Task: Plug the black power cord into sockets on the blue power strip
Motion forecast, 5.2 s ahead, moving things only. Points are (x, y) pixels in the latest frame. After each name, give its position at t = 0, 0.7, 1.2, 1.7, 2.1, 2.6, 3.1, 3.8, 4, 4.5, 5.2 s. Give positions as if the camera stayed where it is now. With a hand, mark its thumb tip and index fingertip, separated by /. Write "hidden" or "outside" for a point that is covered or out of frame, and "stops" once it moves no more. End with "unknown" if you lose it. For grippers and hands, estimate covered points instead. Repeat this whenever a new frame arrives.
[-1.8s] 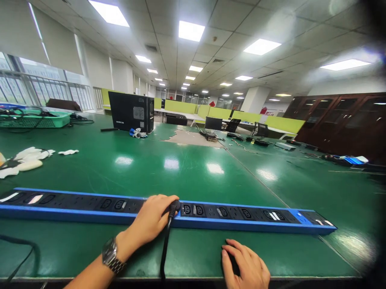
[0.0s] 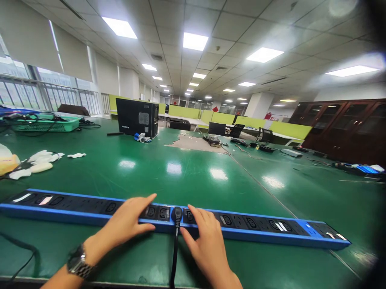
black power cord with plug: (177, 227) (140, 222) (129, 227) (128, 227) (177, 229) (177, 229) (246, 230) (226, 238) (225, 237) (224, 237) (174, 224)
left hand: (150, 226)/(155, 196) (130, 222)/(132, 194) (127, 219)/(133, 194) (134, 213)/(140, 202) (172, 218)/(182, 207) (169, 225)/(174, 198) (172, 228)/(174, 200) (186, 225)/(188, 206) (208, 231)/(211, 209) (216, 222)/(224, 215) (173, 215)/(180, 205)
right hand: (185, 227)/(186, 209) (138, 208)/(141, 204) (133, 215)/(136, 204) (209, 256)/(212, 265) (205, 256)/(207, 266) (187, 227)/(190, 215) (229, 210)/(231, 204) (213, 226)/(216, 209) (216, 242)/(234, 219) unknown

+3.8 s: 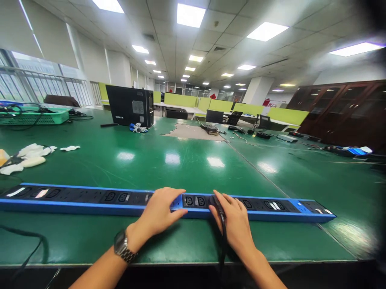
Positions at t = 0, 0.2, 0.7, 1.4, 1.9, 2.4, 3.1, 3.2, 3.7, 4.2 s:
black power cord with plug: (223, 219) (222, 218) (221, 218) (173, 210) (174, 209) (177, 216) (172, 205) (150, 206) (140, 209) (128, 216)
left hand: (185, 210)/(186, 192) (206, 214)/(208, 193) (214, 205)/(222, 199) (172, 201)/(178, 191) (174, 198)/(178, 193) (174, 207)/(183, 197) (121, 213)/(120, 189) (121, 212)/(120, 189) (120, 212)/(120, 188) (128, 204)/(138, 186)
right hand: (210, 209)/(214, 194) (213, 223)/(231, 201) unknown

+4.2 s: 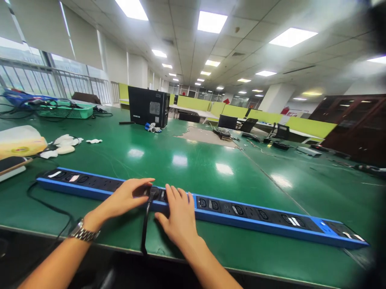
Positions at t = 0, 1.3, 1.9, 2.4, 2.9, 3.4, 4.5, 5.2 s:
black power cord with plug: (148, 206) (194, 212) (195, 213) (255, 212) (245, 214) (238, 221) (236, 221) (237, 198)
left hand: (149, 196)/(157, 180) (192, 202)/(198, 196) (182, 212)/(188, 190) (184, 215)/(188, 191) (184, 214)/(188, 191) (196, 211)/(196, 193) (230, 213)/(234, 205) (231, 188)/(236, 179)
right hand: (160, 210)/(167, 185) (219, 232)/(219, 230) (190, 202)/(193, 192) (239, 199)/(237, 193) (232, 204)/(230, 196) (229, 210)/(228, 199) (237, 235)/(245, 216) (239, 233)/(243, 216)

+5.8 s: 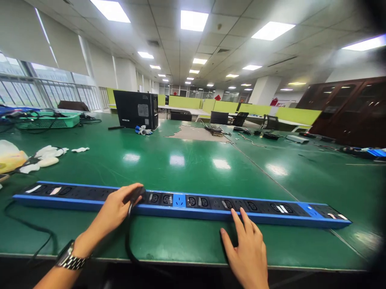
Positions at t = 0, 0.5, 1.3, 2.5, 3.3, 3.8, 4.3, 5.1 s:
black power cord with plug: (131, 207) (135, 210) (133, 219) (143, 207) (192, 209) (184, 215) (180, 212) (225, 215)
left hand: (142, 197)/(144, 188) (140, 201)/(145, 188) (130, 205)/(134, 191) (134, 206)/(137, 191) (139, 210)/(137, 189) (151, 210)/(152, 189) (176, 201)/(187, 191) (218, 207)/(220, 199)
right hand: (226, 228)/(233, 211) (185, 203)/(184, 196) (125, 180)/(134, 188) (138, 195)/(141, 186) (180, 198)/(181, 195) (189, 218)/(199, 196) (222, 228)/(233, 212) (231, 210)/(229, 205)

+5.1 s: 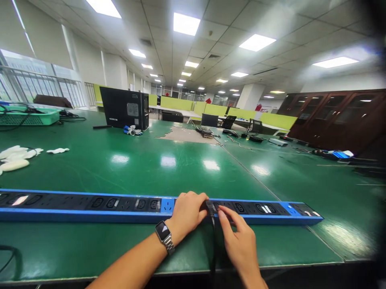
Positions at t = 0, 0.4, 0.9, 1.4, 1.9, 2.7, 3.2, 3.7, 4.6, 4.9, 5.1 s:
black power cord with plug: (213, 218) (211, 209) (213, 217) (110, 196) (114, 216) (114, 213) (121, 217) (120, 220) (120, 221) (124, 216) (123, 219)
left hand: (206, 211)/(208, 202) (195, 216)/(197, 197) (208, 210)/(211, 202) (131, 182)/(130, 178) (127, 205)/(131, 195) (126, 201)/(131, 192) (124, 208)/(132, 197) (111, 217)/(111, 200) (113, 218)/(115, 199) (129, 216)/(131, 195) (135, 207)/(133, 200)
right hand: (218, 214)/(216, 208) (204, 200)/(204, 201) (217, 203)/(213, 199) (217, 203)/(213, 199) (200, 199)/(199, 195) (153, 187)/(152, 188) (143, 186)/(142, 187) (109, 186)/(118, 193) (107, 182)/(118, 191) (145, 192)/(146, 190) (180, 199)/(183, 195)

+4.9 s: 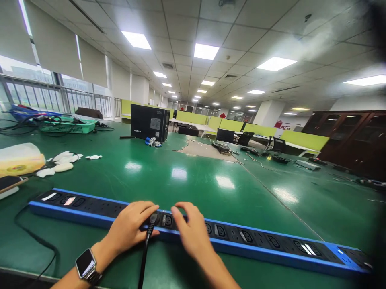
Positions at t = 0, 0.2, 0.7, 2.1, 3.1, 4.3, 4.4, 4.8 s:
left hand: (157, 231)/(159, 209) (163, 223)/(160, 214) (161, 215)/(158, 217) (160, 214)/(154, 216) (142, 223)/(150, 218) (141, 222)/(150, 217) (141, 222)/(151, 216) (144, 225)/(153, 213)
right hand: (174, 208)/(174, 206) (206, 220)/(208, 216) (210, 223)/(210, 221) (196, 237)/(207, 218) (146, 217)/(153, 215) stops

